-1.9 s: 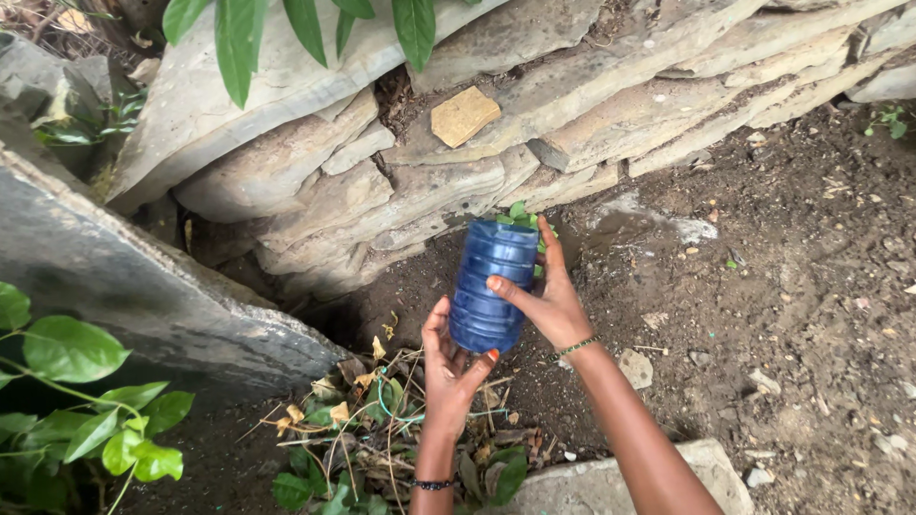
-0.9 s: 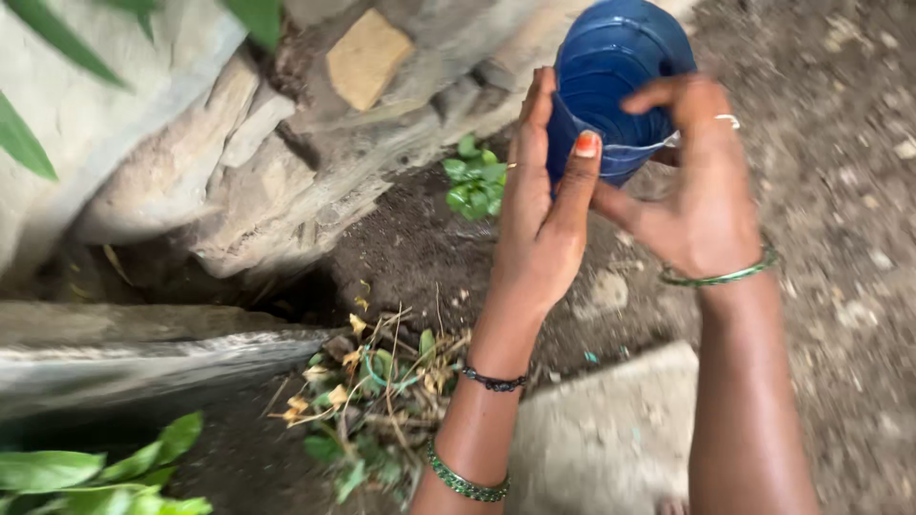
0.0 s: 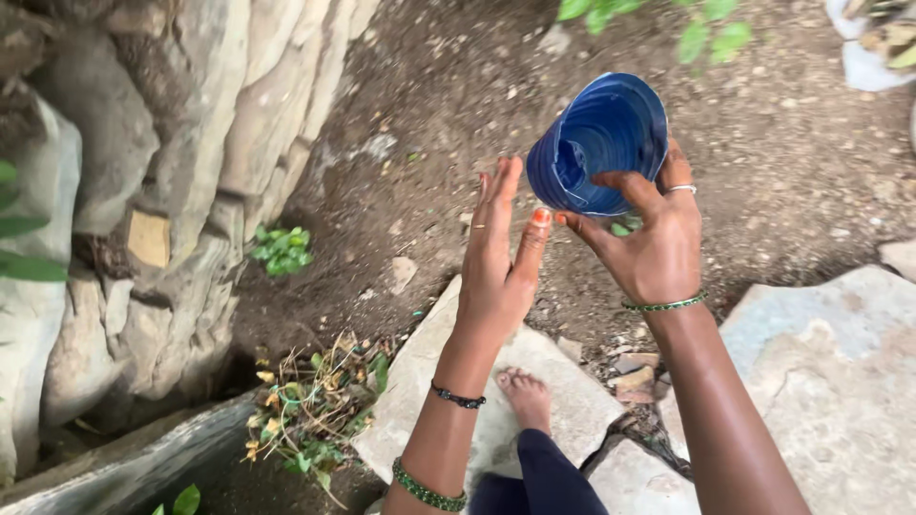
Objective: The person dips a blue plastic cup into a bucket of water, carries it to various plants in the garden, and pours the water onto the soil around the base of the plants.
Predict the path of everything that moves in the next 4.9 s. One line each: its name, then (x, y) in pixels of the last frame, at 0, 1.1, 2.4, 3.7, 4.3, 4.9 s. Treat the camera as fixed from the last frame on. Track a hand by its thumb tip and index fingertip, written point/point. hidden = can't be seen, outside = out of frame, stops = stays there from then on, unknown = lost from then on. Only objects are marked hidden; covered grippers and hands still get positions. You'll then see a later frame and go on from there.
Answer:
blue ribbed plastic cup: (598, 146) outside outside outside (661, 263) (643, 274)
left hand: (543, 215)/(512, 160) outside outside outside (626, 300)/(621, 300) (630, 311)/(611, 294)
right hand: (566, 222)/(597, 180) outside outside outside (682, 304)/(690, 288) (655, 304)/(658, 288)

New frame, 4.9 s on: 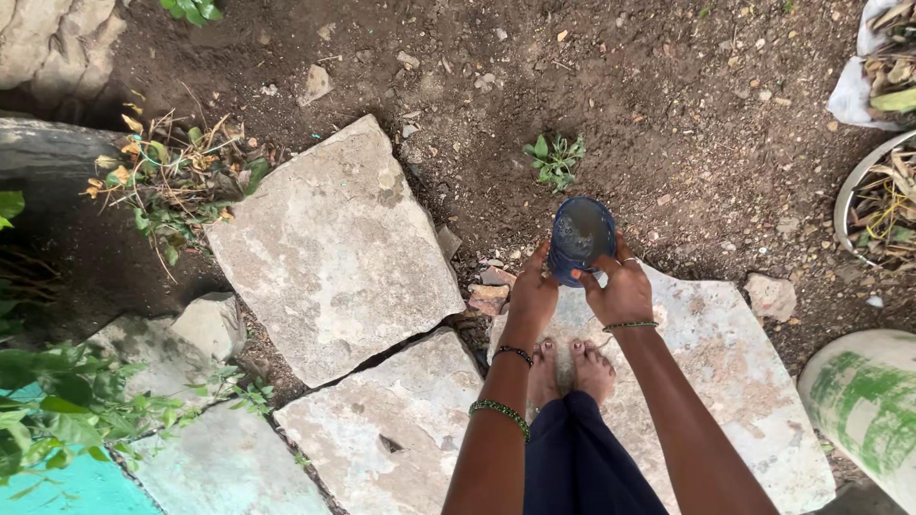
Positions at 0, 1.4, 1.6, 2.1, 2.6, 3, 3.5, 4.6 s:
blue ribbed plastic cup: (582, 242) (555, 227) (554, 224) (550, 227) stops
left hand: (554, 276)/(543, 248) (573, 275)/(524, 201) (570, 278)/(521, 197) (569, 275)/(520, 197) (568, 281)/(518, 205) (570, 281)/(523, 203) (568, 282)/(525, 204) (560, 282)/(519, 206)
right hand: (580, 278)/(590, 262) (579, 213)/(593, 188) (580, 213)/(592, 183) (573, 214)/(584, 187) (572, 217)/(582, 194) (573, 217)/(582, 194) (572, 218)/(581, 197) (564, 219)/(574, 201)

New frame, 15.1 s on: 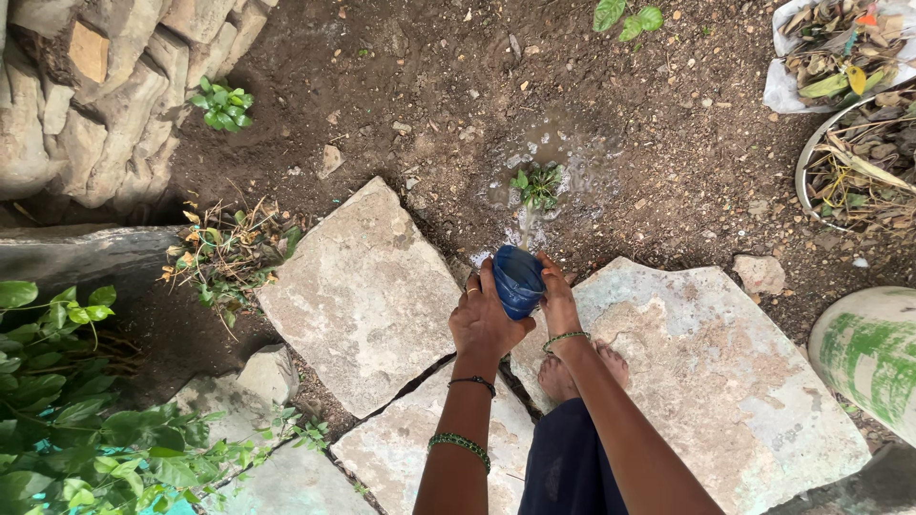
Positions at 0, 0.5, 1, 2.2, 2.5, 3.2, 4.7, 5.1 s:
blue ribbed plastic cup: (518, 282) (517, 282) (515, 284) (507, 288) (503, 251) (542, 219) (891, 421) (897, 398)
left hand: (531, 327)/(484, 258) (528, 327)/(481, 257) (530, 328)/(480, 262) (537, 307)/(469, 258) (525, 294)/(462, 236) (556, 276)/(486, 211) outside outside
right hand: (548, 272)/(540, 254) (550, 269)/(540, 254) (551, 269)/(542, 255) (540, 258)/(529, 252) (514, 255)/(532, 221) (538, 285)/(563, 195) (876, 398)/(898, 381) (877, 384)/(899, 366)

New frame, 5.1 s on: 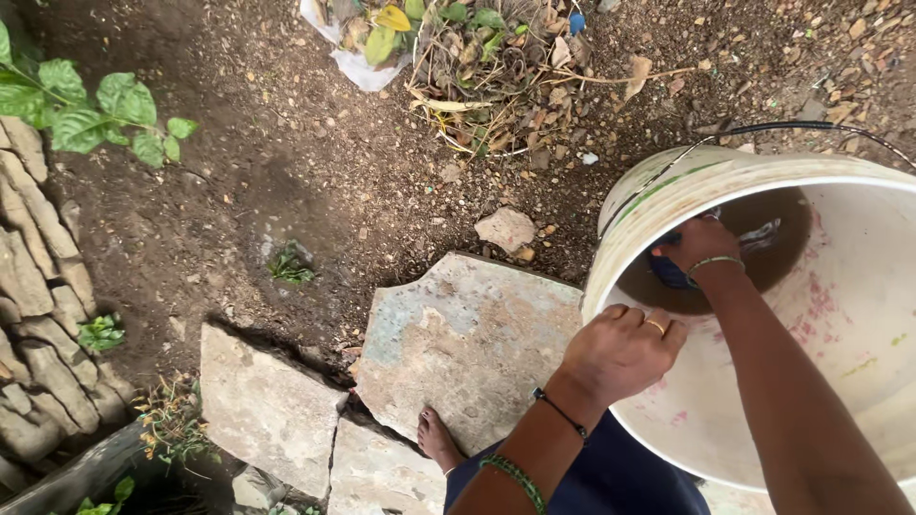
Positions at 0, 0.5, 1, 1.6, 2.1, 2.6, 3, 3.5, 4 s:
blue ribbed plastic cup: (678, 260) (713, 252) (677, 196) (157, 90) (89, 88) (60, 49) (70, 51) (71, 42) (114, 56)
left hand: (662, 339)/(659, 336) (697, 328)/(694, 308) (501, 320)/(490, 286) (278, 228)/(245, 193) (187, 143)/(109, 141) (126, 69)/(41, 78) (128, 61)/(70, 73) (100, 44)/(50, 59) (144, 67)/(99, 77)
right hand: (655, 255)/(671, 229) (720, 304)/(728, 297) (620, 254)/(636, 250) (188, 141)/(193, 118) (81, 124)/(75, 91) (76, 79)/(78, 57) (73, 73)/(70, 54) (53, 9)/outside (222, 61)/(225, 45)

